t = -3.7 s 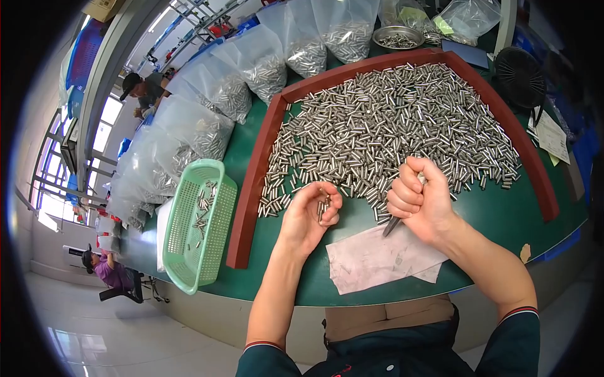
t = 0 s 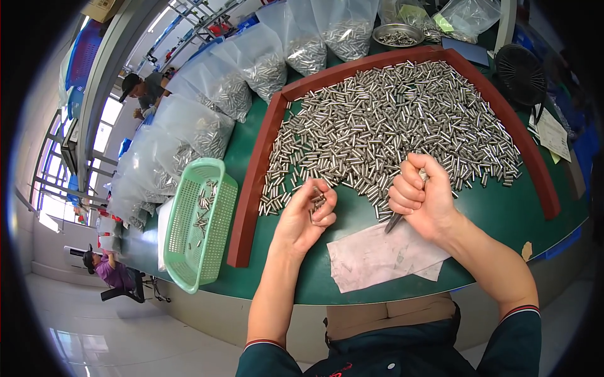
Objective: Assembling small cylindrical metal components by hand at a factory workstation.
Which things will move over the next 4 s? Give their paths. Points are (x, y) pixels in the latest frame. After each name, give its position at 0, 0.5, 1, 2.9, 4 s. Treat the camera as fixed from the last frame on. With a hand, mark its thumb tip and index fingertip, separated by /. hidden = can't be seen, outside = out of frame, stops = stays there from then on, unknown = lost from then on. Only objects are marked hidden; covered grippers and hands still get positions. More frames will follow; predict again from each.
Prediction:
handful of small metal cylinders: (317, 202) (318, 211) (319, 220) (348, 238) (348, 236)
small metal cylinder: hidden (342, 195) (336, 192) (371, 235) (371, 234)
left hand: (305, 181)/(320, 190) (336, 199)/(330, 199) (328, 192)/(333, 190) (367, 239)/(359, 237) (367, 237)/(360, 236)

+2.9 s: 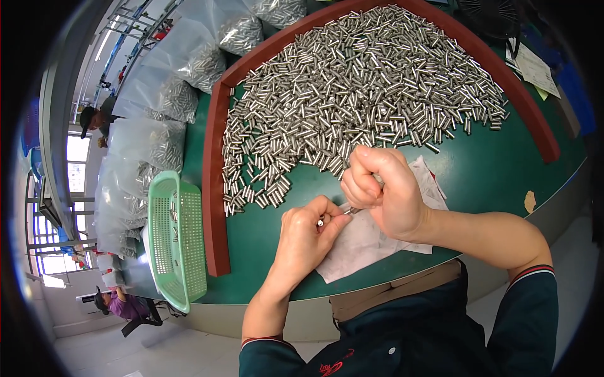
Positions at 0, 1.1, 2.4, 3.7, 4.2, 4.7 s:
left hand: (342, 218)/(333, 218) (343, 216)/(334, 216) (145, 228)/(138, 227) (135, 249)/(135, 246) (168, 207)/(166, 209) (143, 230)/(143, 233)

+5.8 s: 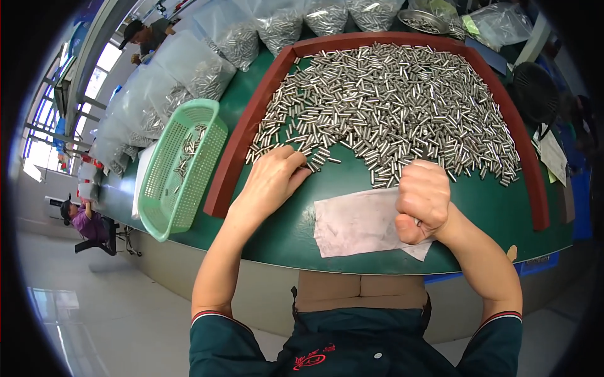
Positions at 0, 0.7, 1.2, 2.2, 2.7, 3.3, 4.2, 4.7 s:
metal deburring blade tool: hidden hidden hidden (387, 194) (386, 194) (392, 192) (398, 189) (393, 195)
small metal cylinder: hidden (350, 163) (357, 177) (367, 201) (367, 201) (361, 192) (352, 177) hidden
left hand: (301, 172)/(297, 167) (343, 164)/(353, 159) (352, 180)/(357, 173) (360, 203)/(358, 198) (360, 204)/(359, 199) (362, 203)/(361, 198) (345, 174)/(347, 175) (307, 144)/(320, 159)
right hand: (389, 215)/(412, 209) (440, 175)/(433, 196) (442, 155)/(436, 190) (414, 148)/(414, 185) (412, 154)/(411, 190) (400, 165)/(401, 200) (430, 132)/(433, 162) (423, 139)/(430, 170)

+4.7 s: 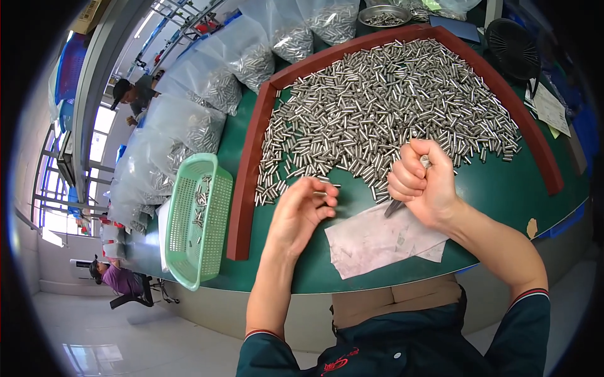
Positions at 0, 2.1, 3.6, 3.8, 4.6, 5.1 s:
small metal cylinder: hidden (375, 217) (339, 201) (339, 198) hidden hidden
small metal cylinder: hidden hidden hidden hidden (315, 194) (375, 218)
left hand: (303, 178)/(318, 189) (369, 222)/(363, 222) (331, 199)/(342, 193) (330, 198)/(342, 191) (313, 198)/(303, 202) (367, 224)/(363, 222)
right hand: (410, 144)/(424, 173) (400, 171)/(407, 204) (416, 147)/(428, 177) (415, 146)/(426, 178) (414, 146)/(425, 179) (402, 164)/(414, 196)

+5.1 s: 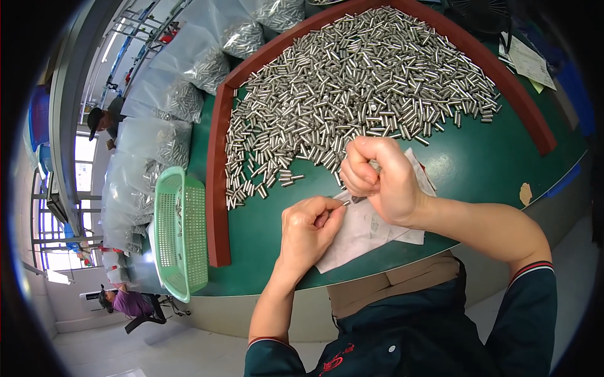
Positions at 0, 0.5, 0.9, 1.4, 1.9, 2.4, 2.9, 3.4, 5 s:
small metal cylinder: (345, 204) (345, 203) (345, 203) (347, 205) (344, 203) (294, 184) hidden hidden hidden
left hand: (337, 212)/(333, 211) (337, 208)/(334, 207) (337, 210)/(332, 211) (339, 211)/(334, 211) (337, 210)/(332, 212) (287, 185)/(298, 178) (255, 187)/(267, 198) (288, 189)/(284, 189) (282, 187)/(292, 191)
right hand: (356, 143)/(376, 176) (356, 144)/(375, 180) (354, 148)/(373, 184) (354, 151)/(373, 187) (348, 170)/(368, 200) (358, 152)/(375, 182) (361, 147)/(378, 180) stops

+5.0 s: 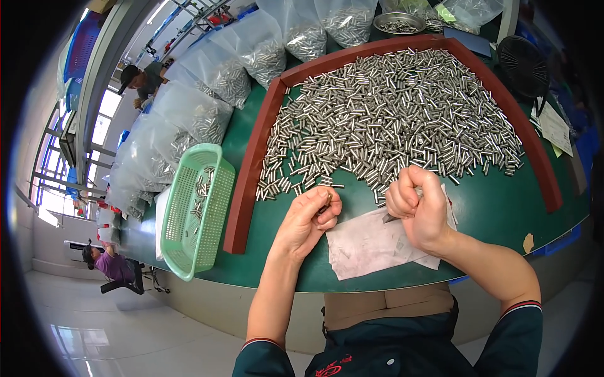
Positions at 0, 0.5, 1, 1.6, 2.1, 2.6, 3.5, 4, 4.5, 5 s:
small metal cylinder: (338, 186) (338, 186) (338, 186) (340, 185) (334, 192) (333, 196) (376, 223) (376, 223) (377, 223) hidden
left hand: (324, 192)/(333, 198) (321, 189)/(329, 198) (319, 187)/(330, 196) (333, 190)/(331, 185) (325, 189)/(332, 190) (326, 190)/(334, 193) (368, 226)/(364, 225) stops
right hand: (408, 171)/(415, 203) (407, 173)/(416, 203) (407, 173)/(416, 203) (407, 173)/(414, 202) (407, 172)/(415, 202) (406, 174)/(414, 203) (405, 179)/(412, 208) (405, 178)/(411, 210) (409, 176)/(413, 209) (396, 190)/(402, 222)

